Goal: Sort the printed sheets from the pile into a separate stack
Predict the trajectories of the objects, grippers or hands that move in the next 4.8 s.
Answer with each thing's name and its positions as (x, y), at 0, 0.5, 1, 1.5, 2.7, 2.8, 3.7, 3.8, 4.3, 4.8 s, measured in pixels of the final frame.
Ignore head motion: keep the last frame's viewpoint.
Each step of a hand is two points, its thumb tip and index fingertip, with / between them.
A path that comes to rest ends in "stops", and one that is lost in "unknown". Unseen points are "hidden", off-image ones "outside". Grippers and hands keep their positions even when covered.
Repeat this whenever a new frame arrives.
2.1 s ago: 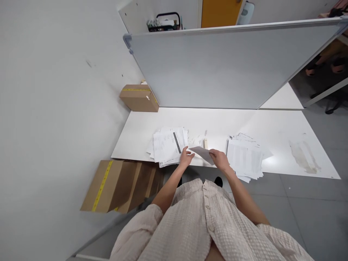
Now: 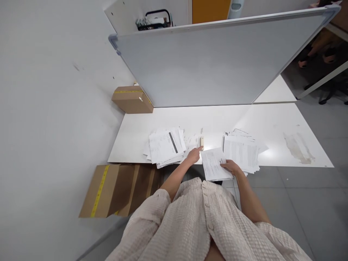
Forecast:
printed sheets with bold heading: (216, 164) (215, 163) (215, 161) (231, 156) (241, 155) stops
printed sheets with black stripe: (165, 145) (165, 145) (165, 145) (165, 145) (182, 150) (185, 152) (191, 154) (190, 154) (191, 151) (186, 154)
left hand: (199, 153)/(202, 147) (199, 153)/(203, 147) (198, 155)/(203, 148) (196, 156)/(200, 149) (183, 164)/(186, 163) (185, 165)/(187, 164) (165, 153)/(167, 154) (165, 153)/(165, 154) (162, 150)/(162, 150) (179, 155)/(179, 157)
right hand: (220, 165)/(220, 164) (220, 163)/(220, 163) (219, 162)/(219, 161) (237, 158)/(238, 158) (190, 150)/(188, 155) unknown

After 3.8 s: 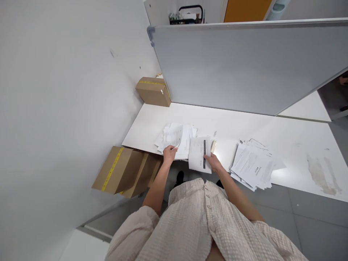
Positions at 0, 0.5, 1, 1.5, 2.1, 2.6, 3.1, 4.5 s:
printed sheets with black stripe: (200, 154) (201, 151) (196, 153) (197, 150) (211, 153) (216, 155) (218, 152) (215, 158)
left hand: (177, 148)/(176, 149) (174, 145)/(174, 144) (191, 153)/(189, 154) (196, 158)/(195, 156) (200, 152)/(202, 150) (204, 152)/(207, 150) (206, 154)/(206, 151) (203, 153)/(205, 153)
right hand: (204, 155)/(202, 152) (206, 153)/(204, 150) (199, 152)/(197, 150) (199, 151)/(198, 150) (215, 156)/(213, 154) (218, 158)/(217, 156) (220, 157)/(218, 154) (226, 167)/(223, 164)

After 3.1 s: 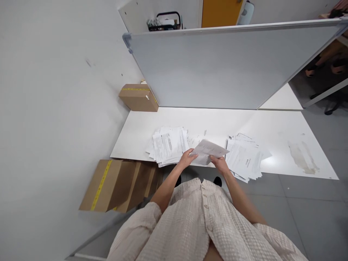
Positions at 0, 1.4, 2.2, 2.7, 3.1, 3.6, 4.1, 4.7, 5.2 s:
printed sheets with black stripe: (208, 151) (206, 157) (223, 169) (221, 162) (221, 162) (231, 160) (247, 157) stops
printed form sheets: (169, 144) (169, 144) (169, 144) (169, 144) (169, 144) (169, 144) (170, 144) (189, 151) (196, 156)
left hand: (197, 155)/(197, 152) (195, 153)/(196, 154) (198, 155)/(199, 152) (202, 156)/(205, 150) (204, 157)/(207, 151) (201, 158)/(204, 150) (175, 159)/(172, 150) (190, 167)/(193, 164) (178, 153)/(175, 149)
right hand: (211, 156)/(210, 152) (219, 164)/(216, 161) (229, 178)/(229, 176) (222, 173)/(222, 173) (221, 173)/(221, 172) (231, 171)/(232, 169) (231, 172)/(230, 177) (195, 154)/(192, 158) (202, 158)/(201, 156)

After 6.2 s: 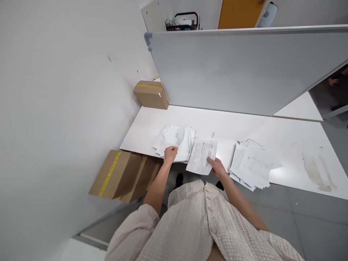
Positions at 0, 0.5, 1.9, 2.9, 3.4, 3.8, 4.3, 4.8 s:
printed form sheets: (202, 156) (196, 154) (214, 157) (213, 161) (212, 159) (212, 158) (233, 173) (229, 165)
left hand: (177, 148)/(178, 149) (195, 161)/(194, 163) (202, 153)/(205, 152) (201, 158)/(205, 158) (200, 155)/(201, 154) (200, 152)/(201, 154) (206, 156)/(208, 155) (209, 156)/(213, 152)
right hand: (207, 158)/(206, 156) (202, 151)/(198, 154) (217, 160)/(215, 158) (225, 167)/(223, 163) (223, 167)/(221, 164) (224, 167)/(222, 166) (237, 184)/(238, 183) (229, 177)/(230, 177)

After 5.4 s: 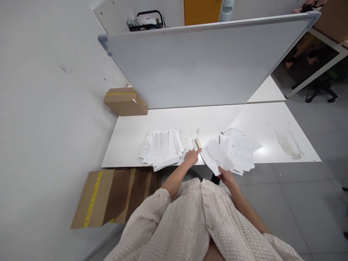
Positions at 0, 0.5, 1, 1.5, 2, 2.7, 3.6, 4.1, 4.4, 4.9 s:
printed form sheets: (216, 157) (239, 151) stops
printed sheets with thin lines: (163, 146) (163, 146) (164, 146) (183, 151) (195, 150) (184, 155) (193, 152) (197, 154) stops
left hand: (195, 156)/(201, 149) (182, 151)/(182, 145) (170, 154)/(172, 154) (189, 161)/(189, 163) (175, 158)/(174, 154) (176, 161)/(178, 160) (181, 152)/(183, 151) (184, 153)/(187, 151) (184, 152)/(186, 153) (188, 154)/(188, 150)
right hand: (218, 166)/(220, 166) (237, 161)/(238, 162) (212, 164)/(213, 168) (187, 151)/(188, 153) (201, 151)/(201, 151) (192, 152)/(191, 153) (200, 153)/(198, 152) (204, 154)/(203, 153) (204, 154)/(203, 153) (206, 152)/(205, 149)

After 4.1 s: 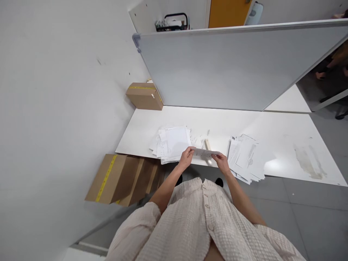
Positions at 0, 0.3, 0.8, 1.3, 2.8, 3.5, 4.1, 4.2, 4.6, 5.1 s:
printed sheets with thin lines: (206, 153) (205, 153) (207, 152) (207, 149) (207, 153) (209, 157) (227, 168) (225, 165) (224, 161) (228, 160)
right hand: (212, 155)/(211, 154) (212, 155)/(211, 154) (215, 153)/(214, 150) (219, 151)/(220, 146) (220, 158)/(218, 157) (222, 163)/(220, 163) (231, 177)/(232, 175) (229, 175)/(230, 173) (226, 172)/(228, 171) (231, 171)/(232, 170)

